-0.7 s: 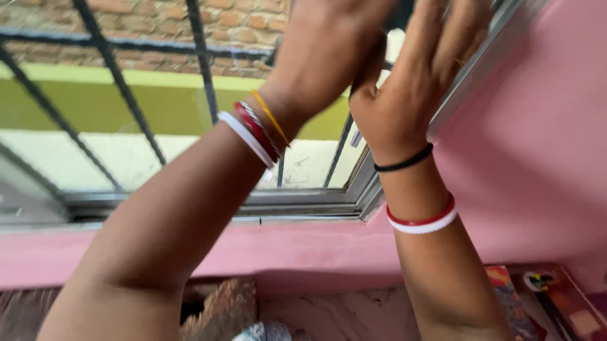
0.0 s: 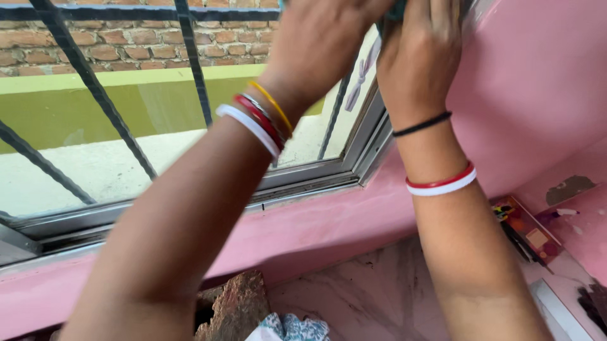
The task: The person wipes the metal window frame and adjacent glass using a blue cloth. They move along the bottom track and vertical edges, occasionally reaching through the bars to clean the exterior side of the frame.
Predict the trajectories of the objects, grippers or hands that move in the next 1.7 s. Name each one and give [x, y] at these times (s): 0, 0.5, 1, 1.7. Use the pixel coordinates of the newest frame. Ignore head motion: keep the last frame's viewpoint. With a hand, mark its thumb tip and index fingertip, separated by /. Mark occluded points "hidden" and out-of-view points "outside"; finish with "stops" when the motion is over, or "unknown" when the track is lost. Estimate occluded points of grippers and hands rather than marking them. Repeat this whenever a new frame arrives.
blue cloth: [395, 9] [344, 110] [290, 33] [147, 51]
right hand: [398, 25]/outside [345, 135]/[352, 109] [294, 84]/[311, 38] [188, 58]/[144, 16]

